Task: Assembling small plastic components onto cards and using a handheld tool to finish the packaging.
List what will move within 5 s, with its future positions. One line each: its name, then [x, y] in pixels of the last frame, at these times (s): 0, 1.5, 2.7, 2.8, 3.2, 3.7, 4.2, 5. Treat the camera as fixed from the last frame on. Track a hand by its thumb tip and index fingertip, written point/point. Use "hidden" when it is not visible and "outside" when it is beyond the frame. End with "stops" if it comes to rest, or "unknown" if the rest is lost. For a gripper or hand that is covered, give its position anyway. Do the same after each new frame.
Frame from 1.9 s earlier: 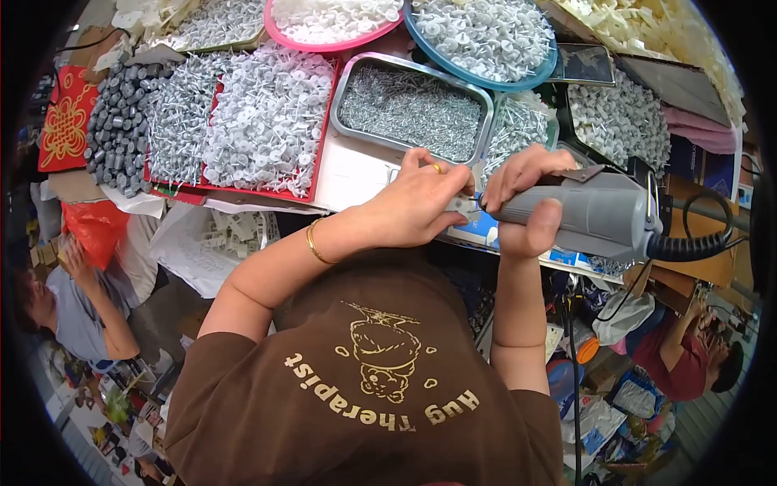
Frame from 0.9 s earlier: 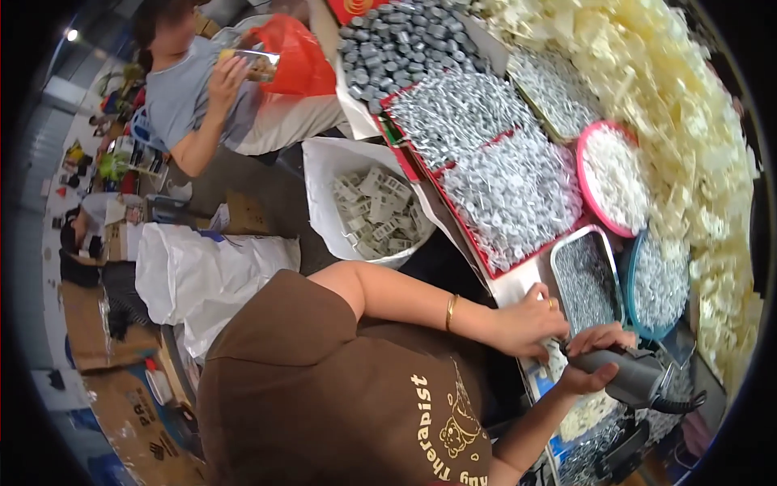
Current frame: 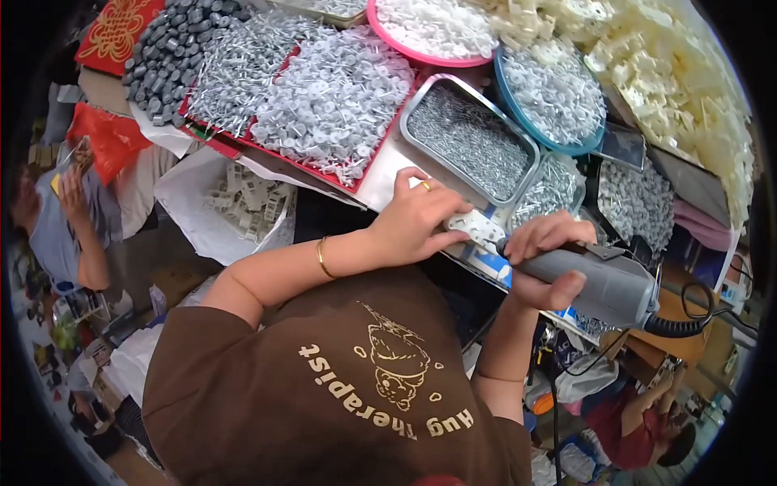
grey electric screwdriver: [591, 283] [659, 209] [653, 207] stops
white plastic gearbox base: hidden hidden hidden hidden hidden [482, 186] [486, 238] [489, 236]
left hand: [462, 241]/[466, 211] [294, 32]/[292, 29] [298, 8]/[289, 2] [295, 6]/[286, 2] [281, 7]/[267, 8] [403, 183]/[414, 184] [440, 242]/[447, 233] [455, 239]/[468, 226]
right hand: [577, 279]/[549, 239] [645, 206]/[653, 206] [585, 282]/[591, 284] [581, 279]/[585, 283] [594, 270]/[597, 267] [608, 265]/[610, 262] [607, 283]/[613, 278] [512, 243]/[509, 231]

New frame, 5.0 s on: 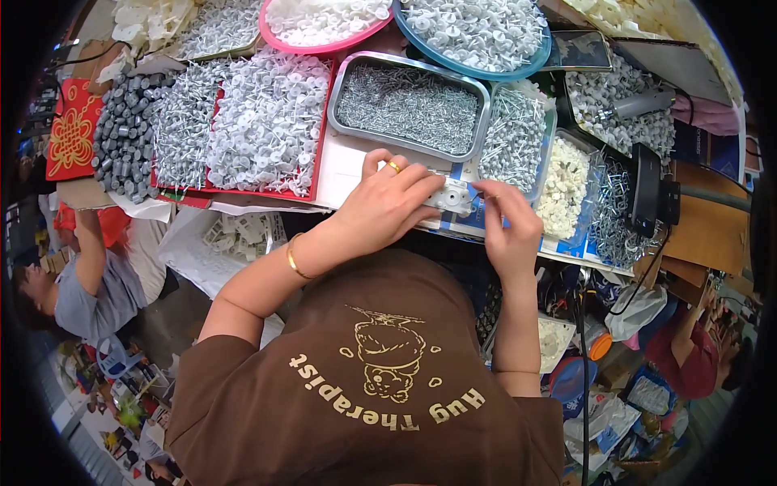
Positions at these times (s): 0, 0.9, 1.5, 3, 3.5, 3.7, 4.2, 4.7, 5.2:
white plastic gearbox base: [448, 196] [418, 192] stops
thin metal axle: [471, 188] [441, 222] stops
small metal shaft with white gear: hidden hidden hidden [480, 108] [473, 133] [480, 142] [431, 152] [419, 150] [421, 154]
small white plastic gear: hidden hidden hidden hidden hidden [321, 40] [409, 156] [400, 155] [408, 156]
left hand: [428, 209]/[435, 190] [378, 173]/[386, 156] [261, 105]/[263, 97] [280, 30]/[277, 28] [306, 41]/[304, 39] [328, 52]/[323, 47] [393, 149]/[401, 142] [378, 147]/[386, 146] [387, 157]/[396, 148]
right hand: [491, 193]/[482, 182] [520, 166]/[528, 165] [469, 196]/[465, 186] [488, 105]/[495, 100] [481, 133]/[481, 125] [492, 142]/[491, 136] [439, 149]/[441, 143] [426, 148]/[430, 145] [427, 153]/[434, 150]

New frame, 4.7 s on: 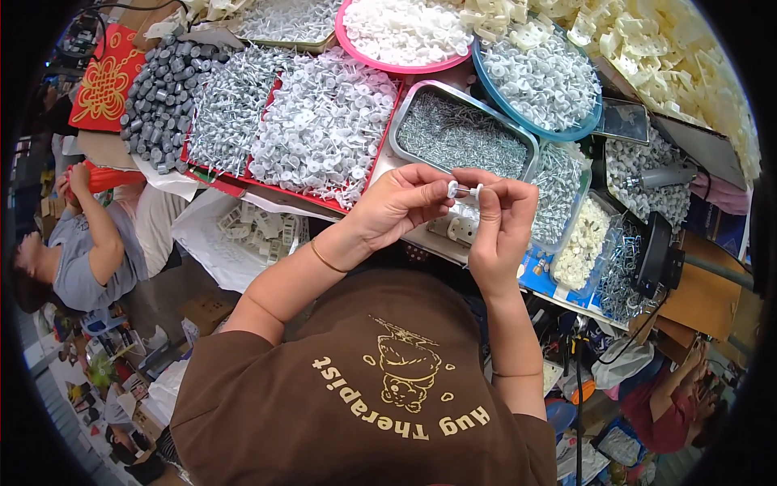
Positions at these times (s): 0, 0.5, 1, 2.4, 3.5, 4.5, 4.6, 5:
small metal shaft with white gear: [476, 191] [479, 196] [471, 220] hidden hidden hidden hidden hidden
small white plastic gear: [453, 190] [462, 193] [470, 216] hidden hidden hidden hidden hidden
left hand: [434, 178]/[442, 179] [442, 190]/[451, 183] [461, 220]/[459, 214] [285, 27]/[273, 23] [456, 208]/[459, 196] [315, 130]/[313, 125] [278, 115]/[275, 113] [239, 121]/[239, 111]
right hand: [483, 191]/[486, 188] [485, 197]/[492, 195] [455, 148]/[462, 141] [479, 161]/[486, 157] [487, 205]/[501, 185] [505, 228]/[508, 206] [512, 227]/[516, 206] [563, 203]/[567, 191]

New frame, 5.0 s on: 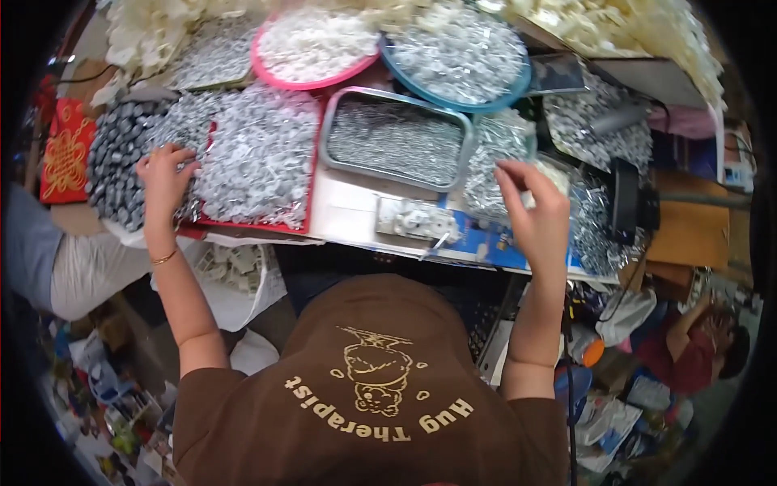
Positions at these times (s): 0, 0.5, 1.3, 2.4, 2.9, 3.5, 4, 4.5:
white plastic gearbox base: [425, 222] [425, 222] [425, 222] [425, 222] [425, 222] [425, 222] [425, 222] [438, 235]
white perforated gearbox cover: hidden hidden hidden hidden hidden hidden [538, 103] [565, 183]
dark grey cylindrical weight: hidden hidden hidden hidden hidden hidden [236, 143] [448, 235]
left hand: [194, 165]/[192, 154] [176, 143]/[173, 142] [391, 222]/[399, 213] [327, 182]/[318, 171] [139, 184]/[138, 172] [139, 176]/[136, 159] [242, 157]/[233, 131] [443, 250]/[446, 229]
right hand: [511, 176]/[513, 163] [585, 114]/[589, 113] [429, 228]/[437, 222] [528, 115]/[539, 114] [530, 111]/[532, 100] [525, 115]/[531, 109] [542, 108]/[544, 103] [560, 185]/[573, 177]

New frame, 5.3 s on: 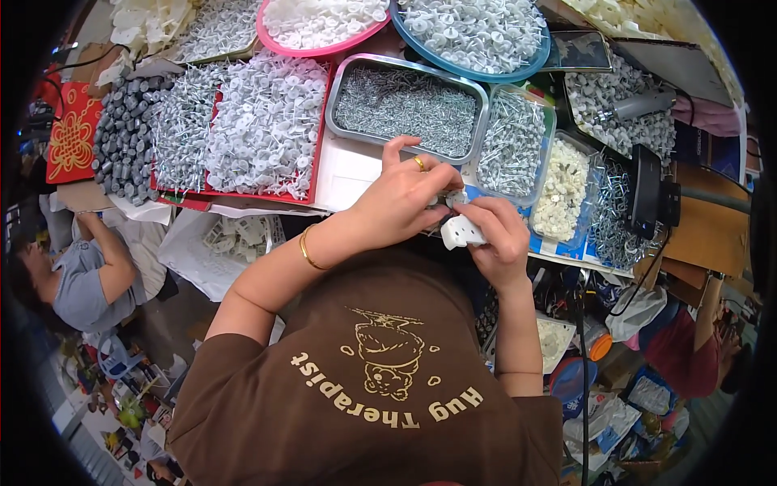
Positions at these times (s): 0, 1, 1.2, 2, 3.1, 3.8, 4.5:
white plastic gearbox base: [449, 202] [426, 202] [427, 201] [436, 201] [441, 204] [438, 201] [435, 201]
white perforated gearbox cover: [463, 232] [426, 197] [428, 196] [435, 195] stops
left hand: [448, 212]/[457, 188] [404, 207]/[403, 183] [415, 220]/[416, 177] [422, 215]/[428, 177] [419, 210]/[421, 179] [408, 209]/[419, 179] [407, 129]/[401, 124]
right hand: [465, 227]/[460, 204] [430, 212]/[438, 182] [433, 213]/[438, 181] [456, 212]/[460, 185] [434, 240]/[448, 224] [548, 197]/[553, 202] [475, 215]/[487, 210]

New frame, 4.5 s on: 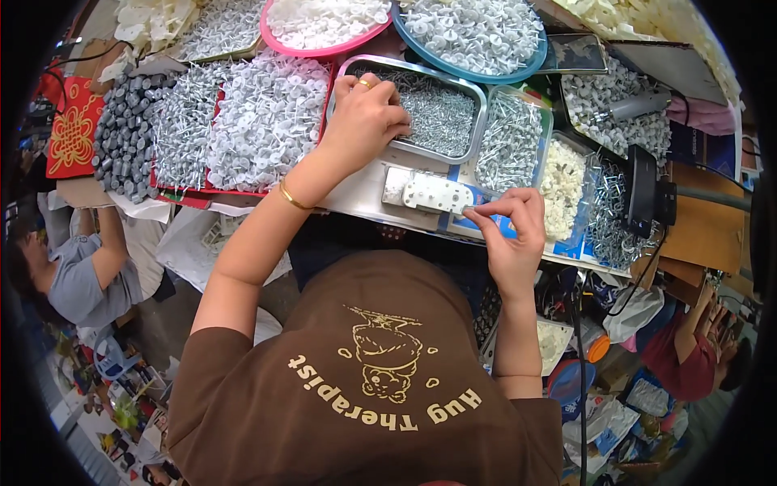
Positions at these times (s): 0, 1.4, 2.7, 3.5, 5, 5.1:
grey electric screwdriver: [639, 106] [639, 106] [639, 106] [647, 104] [586, 243] [582, 239]
white perforated gearbox cover: [437, 193] [437, 193] [437, 193] [437, 193] [462, 204] [460, 204]
left hand: [407, 130]/[401, 125] [399, 198]/[399, 194] [406, 122]/[403, 120] [414, 135]/[417, 129] [457, 217]/[468, 196] [456, 217]/[467, 191]
right hand: [473, 214]/[485, 209] [453, 187]/[454, 178] [453, 142]/[459, 136] [621, 96]/[661, 110] [536, 218]/[525, 185] [532, 218]/[522, 180]

